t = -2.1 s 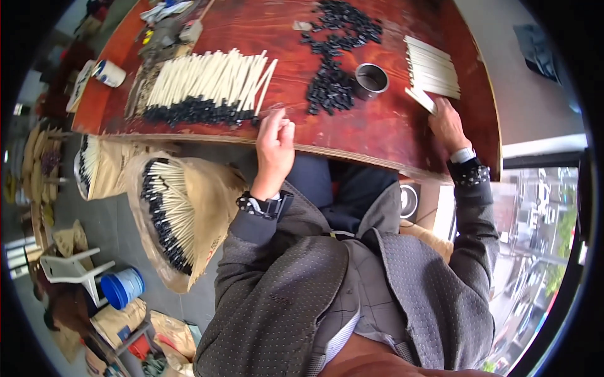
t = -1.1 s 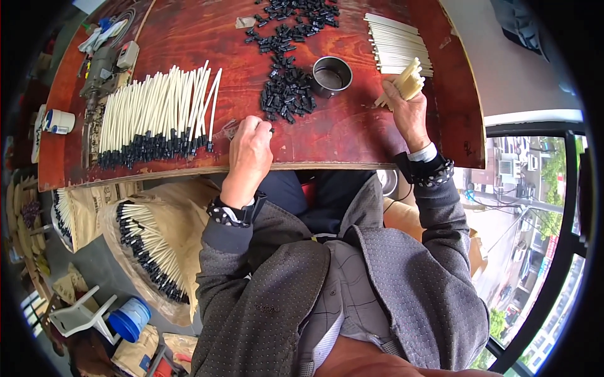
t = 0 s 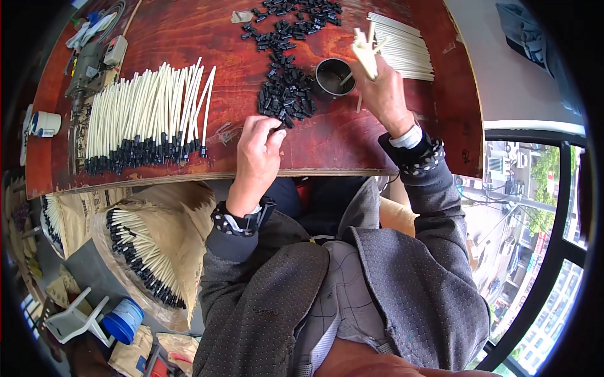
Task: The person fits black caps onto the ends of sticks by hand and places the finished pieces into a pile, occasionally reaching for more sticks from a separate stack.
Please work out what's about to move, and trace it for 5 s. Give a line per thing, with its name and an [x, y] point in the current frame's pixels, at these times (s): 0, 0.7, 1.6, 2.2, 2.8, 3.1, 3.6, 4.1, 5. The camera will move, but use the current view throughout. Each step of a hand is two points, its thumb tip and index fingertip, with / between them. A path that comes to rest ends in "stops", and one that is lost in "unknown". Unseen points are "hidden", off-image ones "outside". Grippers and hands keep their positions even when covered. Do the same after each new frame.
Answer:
bundle of cream sticks: [366, 60] [395, 96] [391, 94] [394, 91] [355, 65] [405, 75] [395, 104] [397, 90] [402, 91]
black cap: [280, 127] [316, 136] [176, 141] hidden hidden hidden hidden hidden hidden
cream stick: [364, 60] [357, 103] [182, 93] hidden hidden hidden hidden hidden hidden
black cap: hidden hidden hidden hidden [266, 135] [279, 131] [306, 139] [163, 145] hidden
cream stick: hidden hidden [369, 100] [365, 99] [358, 62] [369, 76] [351, 110] [170, 98] hidden
left hand: [281, 132]/[277, 123] [317, 141]/[315, 132] [177, 145]/[172, 140] [259, 130]/[267, 121] [261, 137]/[263, 131] [281, 138]/[278, 126] [307, 145]/[304, 136] [170, 146]/[166, 141] [278, 132]/[285, 125]
right hand: [356, 64]/[363, 65] [367, 87]/[363, 91] [363, 85]/[362, 86] [367, 82]/[366, 86] [346, 66]/[358, 65] [374, 63]/[371, 72] [358, 94]/[354, 101] [372, 75]/[365, 74] [378, 88]/[378, 88]

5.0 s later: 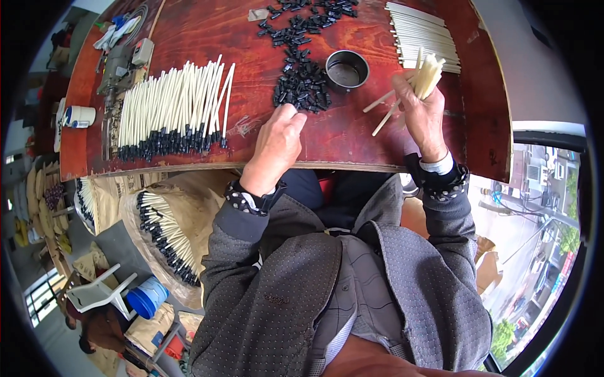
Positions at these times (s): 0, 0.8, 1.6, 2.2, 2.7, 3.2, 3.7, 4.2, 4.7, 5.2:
bundle of cream sticks: [422, 83] [415, 72] [401, 83] [395, 81] [408, 50] [417, 55] [409, 83] [384, 76] [408, 74] [421, 87]
black cap: hidden [313, 117] [210, 123] hidden hidden hidden hidden hidden hidden hidden
cream stick: [394, 91] [382, 71] [227, 68] hidden hidden hidden hidden hidden hidden hidden
black cap: hidden hidden hidden hidden hidden [283, 119] [312, 116] [313, 122] [142, 143] hidden
cream stick: hidden hidden hidden [371, 97] [385, 56] [378, 61] [359, 89] [346, 93] hidden hidden
left hand: [296, 124]/[303, 118] [312, 125]/[310, 118] [216, 127]/[212, 122] [274, 116]/[277, 106] [281, 124]/[285, 113] [287, 121]/[290, 114] [301, 115]/[304, 110] [296, 121]/[296, 118] [146, 137]/[140, 138] [274, 113]/[275, 99]
right hand: [395, 79]/[396, 80] [386, 55]/[386, 61] [372, 70]/[371, 73] [367, 73]/[369, 79] [377, 44]/[386, 44] [382, 47]/[387, 50] [378, 65]/[376, 71] [352, 76]/[357, 74] [389, 58]/[389, 61] [395, 74]/[390, 72]

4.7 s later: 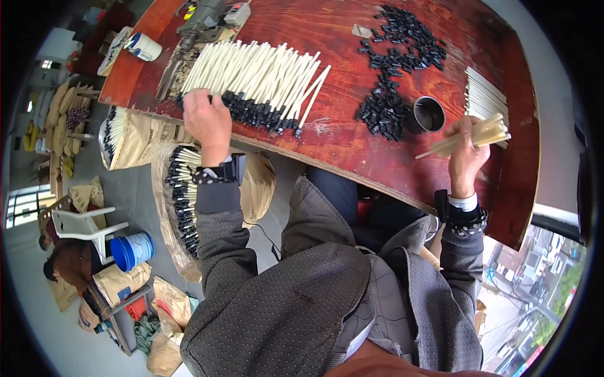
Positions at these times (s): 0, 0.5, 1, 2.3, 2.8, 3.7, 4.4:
bundle of cream sticks: [472, 136] [481, 150] [460, 147] [478, 147] [466, 133] [465, 146] [495, 143]
cream stick: hidden hidden hidden [443, 133] [426, 129] hidden hidden
left hand: [216, 94]/[211, 91] [352, 124]/[357, 113] [357, 120]/[357, 109] [379, 135]/[384, 130] [373, 135]/[374, 130] [348, 124]/[354, 118] [370, 139]/[371, 133]
right hand: [462, 117]/[460, 119] [466, 133]/[461, 129] [449, 137]/[450, 138] [465, 121]/[459, 127] [442, 114]/[440, 116] [457, 130]/[454, 129] [478, 124]/[476, 122]

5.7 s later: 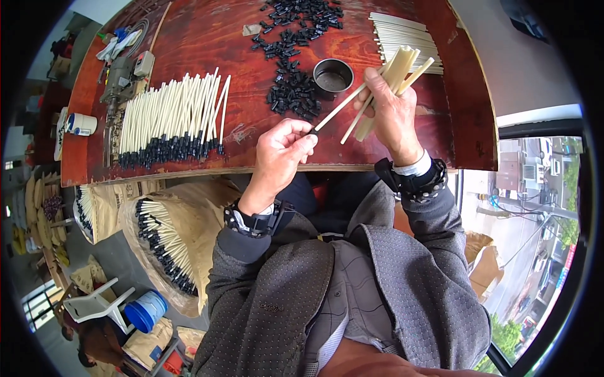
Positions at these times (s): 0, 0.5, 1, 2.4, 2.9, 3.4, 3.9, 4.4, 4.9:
bundle of cream sticks: [389, 87] [363, 86] [373, 68] [387, 58] [384, 84] [376, 88] [379, 99] [376, 83] [378, 89]
black cap: [312, 132] [239, 127] hidden hidden hidden hidden hidden hidden hidden
cream stick: [355, 94] [267, 78] hidden hidden hidden hidden hidden hidden hidden
black cap: hidden hidden hidden [272, 119] [278, 127] [284, 127] [285, 126] [157, 137] hidden
cream stick: hidden hidden [343, 92] [363, 61] [346, 91] [331, 99] [327, 104] [163, 97] hidden
left hand: [314, 137]/[312, 131] [238, 133]/[235, 129] [165, 140]/[161, 133] [269, 121]/[268, 116] [278, 130]/[275, 123] [275, 128]/[280, 122] [275, 126]/[278, 120] [158, 140]/[153, 139] [225, 132]/[222, 122]
right hand: [368, 71]/[364, 79] [339, 74]/[337, 82] [345, 64]/[346, 77] [359, 53]/[363, 54] [360, 70]/[356, 78] [352, 71]/[346, 82] [342, 83]/[335, 91] [360, 68]/[349, 80] [359, 81]/[360, 85]

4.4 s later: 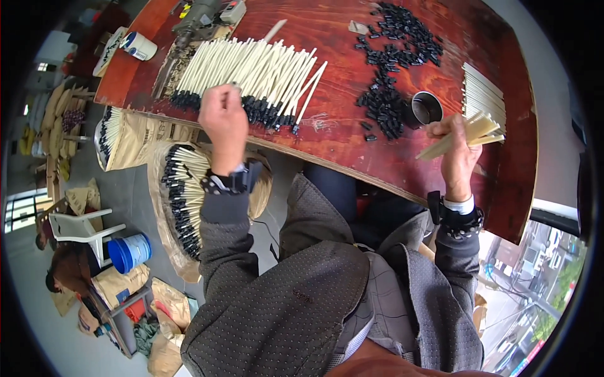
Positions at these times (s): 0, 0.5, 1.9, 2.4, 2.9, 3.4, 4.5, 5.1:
bundle of cream sticks: [464, 135] [459, 138] [482, 131] [464, 148] [452, 139] [464, 126] [456, 105] [465, 147]
black cap: [370, 138] [370, 138] [371, 140] [388, 153] [311, 110] hidden hidden hidden
cream stick: hidden hidden [450, 122] [434, 139] [355, 79] hidden hidden hidden
black cap: [365, 125] [365, 125] [365, 125] [365, 125] [365, 125] [365, 125] hidden [382, 141]
cream stick: hidden hidden hidden hidden hidden [438, 130] [449, 108] [432, 139]
left hand: [234, 90]/[230, 87] [313, 113]/[315, 103] [369, 143]/[372, 134] [385, 157]/[386, 152] [308, 114]/[306, 108] [225, 91]/[219, 83] [356, 139]/[364, 131] [376, 139]/[382, 135]
right hand: [458, 117]/[443, 121] [447, 124]/[445, 127] [470, 112]/[463, 117] [456, 123]/[448, 130] [448, 116]/[437, 119] [454, 108]/[443, 118] [443, 97]/[448, 98] [459, 124]/[446, 133]

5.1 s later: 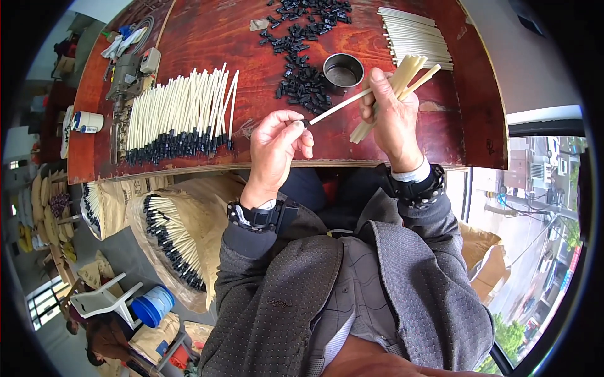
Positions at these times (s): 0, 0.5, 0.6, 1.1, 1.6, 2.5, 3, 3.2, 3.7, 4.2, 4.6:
bundle of cream sticks: [393, 90] [384, 102] [373, 97] [373, 82] [386, 79] [416, 62] [391, 58] [411, 67] [401, 90] [391, 98] [370, 84]
black cap: [306, 123] [303, 124] [299, 124] [149, 141] hidden hidden hidden hidden hidden hidden hidden
cream stick: [353, 99] [355, 101] [349, 98] [154, 109] hidden hidden hidden hidden hidden hidden hidden
black cap: hidden hidden hidden hidden hidden hidden hidden hidden [309, 118] [302, 122] [261, 119]
cream stick: hidden hidden hidden hidden hidden [387, 63] [375, 58] [382, 64] [369, 87] [360, 92] [302, 79]
left hand: [298, 124]/[302, 117] [298, 125]/[299, 118] [292, 125]/[292, 118] [152, 145]/[149, 143] [261, 121]/[262, 112] [315, 133]/[317, 131] [308, 138]/[317, 133] [303, 132]/[311, 124] [307, 120]/[310, 111] [296, 121]/[298, 114] [256, 123]/[253, 118]
right hand: [373, 70]/[367, 85] [351, 84]/[348, 92] [348, 79]/[344, 89] [364, 56]/[353, 84] [365, 61]/[360, 80] [388, 52]/[385, 53] [371, 50]/[377, 48] [387, 50]/[386, 58] [384, 64]/[374, 78] [373, 70]/[364, 80] [353, 64]/[342, 83]

